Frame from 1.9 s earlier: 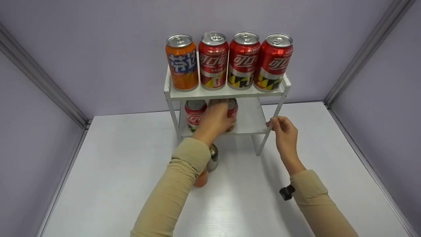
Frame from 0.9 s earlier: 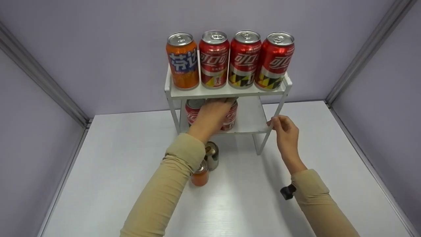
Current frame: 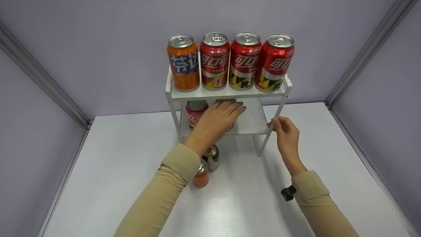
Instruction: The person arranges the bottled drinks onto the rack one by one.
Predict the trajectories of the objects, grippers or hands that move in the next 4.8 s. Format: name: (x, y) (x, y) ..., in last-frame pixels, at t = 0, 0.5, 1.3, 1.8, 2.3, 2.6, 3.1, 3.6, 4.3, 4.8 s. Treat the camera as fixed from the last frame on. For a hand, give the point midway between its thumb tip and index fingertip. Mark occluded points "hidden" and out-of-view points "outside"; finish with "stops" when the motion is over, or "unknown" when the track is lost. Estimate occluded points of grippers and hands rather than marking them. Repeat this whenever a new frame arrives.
orange Fanta can: (201, 176) (201, 176) (201, 176) (201, 176) (201, 174) (201, 175) (201, 175) (201, 175) (214, 175) (235, 158)
left hand: (238, 112) (239, 131) (214, 163) (203, 168) (207, 169) (207, 167) (206, 170) (206, 171) (220, 176) (240, 159)

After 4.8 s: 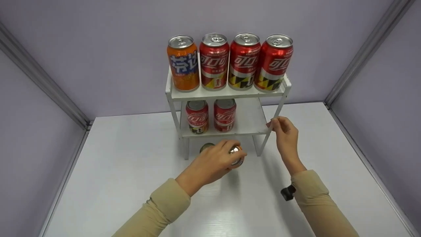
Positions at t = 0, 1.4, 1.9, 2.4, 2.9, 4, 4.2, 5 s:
red Coca-Cola can: (225, 116) (225, 116) (225, 116) (217, 112) (215, 113) (214, 114) stops
orange Fanta can: (235, 157) (251, 118) (249, 114) (245, 116) (243, 116) (243, 115) stops
left hand: (240, 158) (257, 119) (258, 110) (251, 111) (250, 107) (247, 106) stops

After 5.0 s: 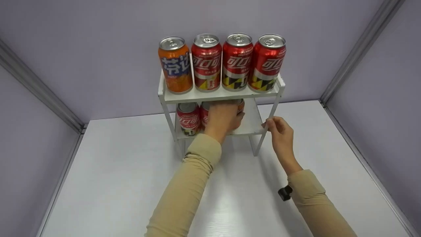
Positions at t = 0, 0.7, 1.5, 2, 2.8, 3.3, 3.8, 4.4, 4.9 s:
left hand: (242, 105) (239, 106) (238, 107) (243, 117) (219, 152) (211, 153) (212, 153) stops

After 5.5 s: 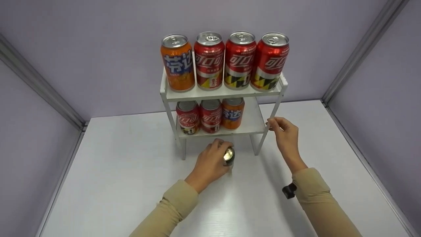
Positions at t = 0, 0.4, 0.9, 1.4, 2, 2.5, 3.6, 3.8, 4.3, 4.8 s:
gold-topped silver can: (227, 157) (245, 148) (258, 129) (260, 118) (259, 115) stops
left hand: (231, 155) (250, 147) (261, 128) (263, 116) (263, 111) (264, 106) stops

